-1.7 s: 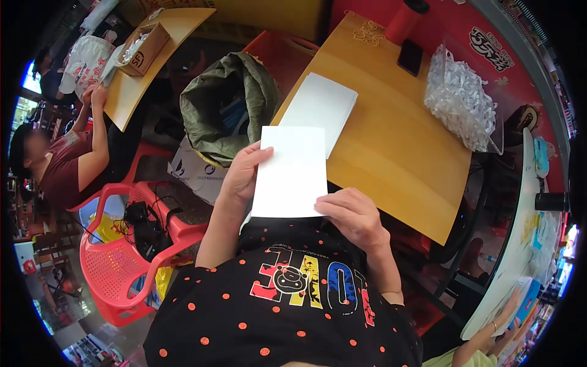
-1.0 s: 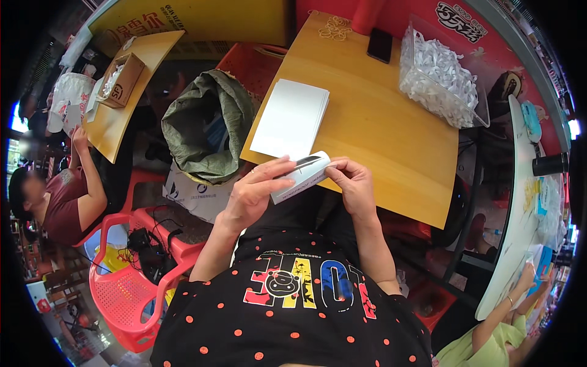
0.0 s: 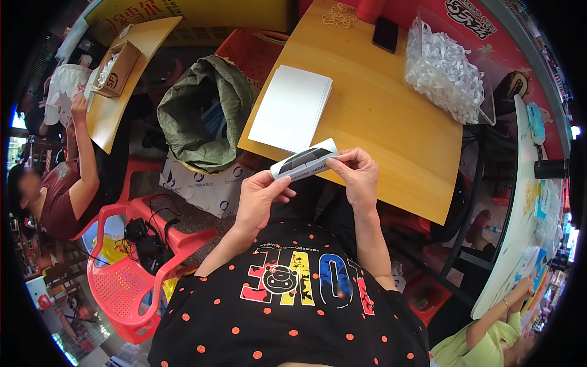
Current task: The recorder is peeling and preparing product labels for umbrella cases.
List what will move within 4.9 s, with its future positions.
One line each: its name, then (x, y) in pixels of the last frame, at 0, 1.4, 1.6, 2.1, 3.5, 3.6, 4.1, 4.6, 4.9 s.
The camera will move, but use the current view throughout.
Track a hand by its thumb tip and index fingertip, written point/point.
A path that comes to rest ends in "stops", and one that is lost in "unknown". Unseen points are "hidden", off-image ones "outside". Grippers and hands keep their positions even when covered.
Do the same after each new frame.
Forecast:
umbrella label sheet: (305, 161) (301, 160) (300, 160) (291, 156) (309, 140) (309, 142) (310, 146) (310, 149) (302, 144)
left hand: (285, 178)/(291, 174) (290, 167)/(298, 164) (287, 166)/(297, 163) (280, 162)/(289, 159) (307, 158)/(307, 148) (305, 159)/(304, 149) (303, 162)/(303, 150) (302, 165)/(304, 152) (294, 161)/(296, 149)
right hand: (331, 159)/(336, 156) (329, 159)/(329, 151) (328, 159)/(328, 153) (329, 162)/(332, 152) (343, 152)/(345, 148) (340, 155)/(346, 150) (343, 151)/(343, 151) (339, 152)/(342, 156) (354, 151)/(354, 154)

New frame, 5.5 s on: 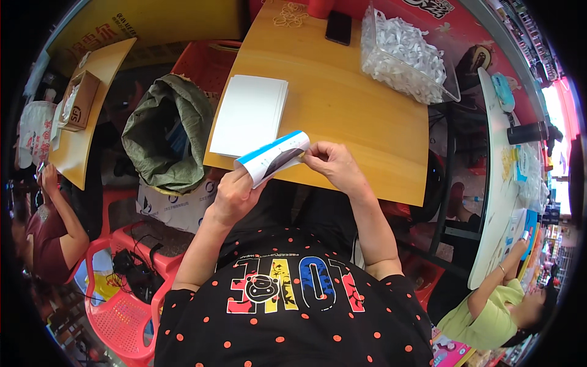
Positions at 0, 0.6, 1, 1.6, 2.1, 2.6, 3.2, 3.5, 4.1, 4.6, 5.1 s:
umbrella label sheet: (273, 158) (274, 146) (262, 147) (277, 147) (278, 149) (269, 160) (180, 151) hidden hidden hidden hidden
umbrella label sheet: (249, 115) (249, 115) (249, 115) (249, 115) (249, 115) (249, 115) (249, 115) (251, 117) (239, 160) (264, 179) (283, 162)
left hand: (268, 176)/(269, 163) (263, 158)/(269, 153) (245, 150)/(255, 146) (262, 152)/(272, 147) (274, 159)/(276, 153) (243, 159)/(258, 158) (161, 170)/(164, 174) (171, 164)/(151, 163) (187, 150)/(216, 153) (245, 197)/(257, 190) (238, 180)/(241, 168)
right hand: (305, 156)/(306, 161) (418, 70)/(411, 76) (402, 46)/(404, 42) (311, 139)/(316, 140) (289, 154)/(292, 143) (297, 157)/(293, 168) (278, 151)/(277, 142) (269, 157)/(262, 144) (273, 188)/(264, 184) (309, 170)/(307, 168) (315, 163)/(316, 159)

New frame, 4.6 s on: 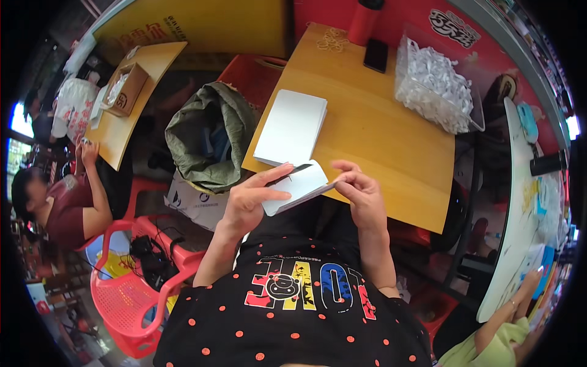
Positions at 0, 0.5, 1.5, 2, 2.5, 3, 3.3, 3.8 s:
umbrella label sheet: (296, 187) (316, 174) (309, 171) (309, 173) (299, 169) (306, 165) (315, 165) (313, 165)
left hand: (277, 199)/(289, 194) (272, 184)/(277, 174) (290, 183)/(296, 179) (288, 176)/(298, 175) (279, 173)/(291, 170) (294, 178)/(299, 170) (307, 182)/(306, 182) (306, 182)/(303, 184)
right hand: (338, 182)/(337, 181) (344, 177)/(346, 174) (336, 171)/(340, 168) (336, 174)/(339, 170) (332, 180)/(337, 169) (339, 179)/(341, 175) (344, 179)/(346, 173) (343, 175)/(344, 170)

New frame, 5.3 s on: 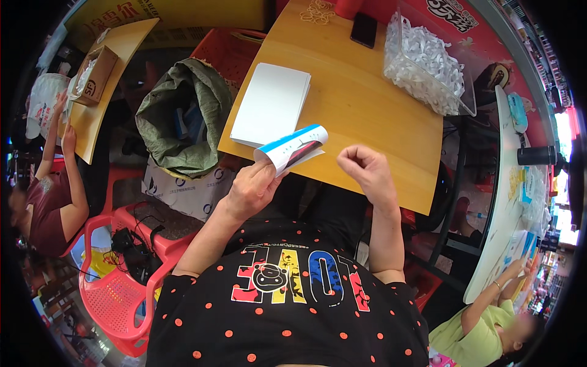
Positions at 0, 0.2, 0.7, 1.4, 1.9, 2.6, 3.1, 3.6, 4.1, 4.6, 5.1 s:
umbrella label sheet: (292, 149) (297, 151) (301, 150) (295, 142) (299, 137) (299, 142) (305, 149) (298, 151) (207, 157) hidden hidden
umbrella label sheet: (271, 105) (271, 105) (271, 105) (271, 105) (271, 105) (271, 105) (271, 105) (271, 105) (271, 105) (272, 108) (263, 173)
left hand: (286, 172)/(286, 160) (289, 172)/(288, 162) (288, 174)/(291, 161) (265, 140)/(278, 138) (271, 136)/(285, 135) (276, 140)/(289, 140) (307, 154)/(296, 146) (276, 150)/(284, 153) (189, 172)/(193, 181) (213, 158)/(217, 153) (250, 167)/(254, 151)
right hand: (341, 159)/(338, 161) (333, 151)/(330, 149) (329, 172)/(330, 175) (438, 60)/(442, 58) (333, 141)/(339, 139) (325, 147)/(327, 134) (318, 153)/(323, 145) (328, 149)/(319, 147) (279, 149)/(277, 147) (285, 145)/(284, 136) (311, 209)/(309, 203)

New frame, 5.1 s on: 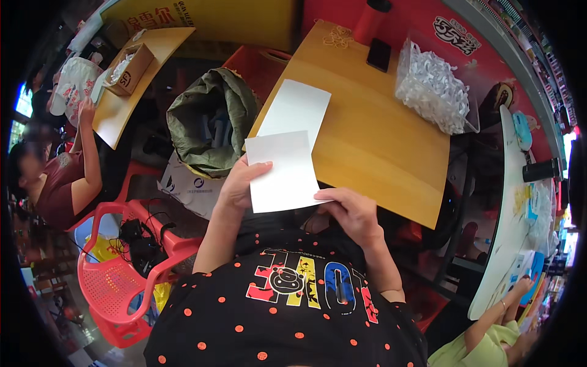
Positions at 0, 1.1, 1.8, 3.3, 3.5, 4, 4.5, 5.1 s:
umbrella label sheet: (283, 172) (316, 157) (317, 156) (313, 162) (310, 159) (305, 154) (310, 156) (310, 158)
left hand: (271, 164)/(276, 151) (293, 165)/(303, 166) (302, 160)/(309, 158) (304, 165)/(308, 161) (301, 161)/(304, 158) (300, 166)/(301, 152) (305, 166)/(306, 155) (306, 169)/(306, 156)
right hand: (324, 204)/(322, 197) (345, 156)/(348, 153) (346, 151)/(350, 149) (334, 160)/(332, 158) (332, 159)/(333, 154) (336, 167)/(337, 163) stops

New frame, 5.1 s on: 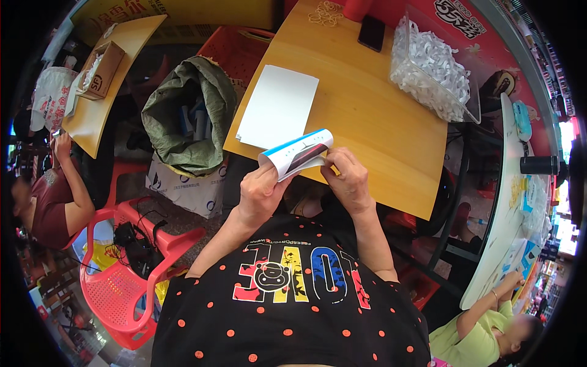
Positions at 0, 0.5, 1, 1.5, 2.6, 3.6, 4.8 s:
umbrella label sheet: (296, 154) (296, 156) (297, 159) (292, 157) (283, 152) (288, 151) (284, 167)
left hand: (292, 171)/(292, 158) (293, 175)/(292, 161) (287, 177)/(293, 160) (285, 175)/(288, 159) (266, 153)/(273, 149) (276, 153)/(281, 150) (255, 171)/(254, 178)
right hand: (326, 164)/(329, 162) (330, 159)/(329, 157) (322, 163)/(322, 163) (340, 167)/(339, 170) (440, 69)/(444, 66) (322, 152)/(321, 144) (309, 167)/(308, 170)

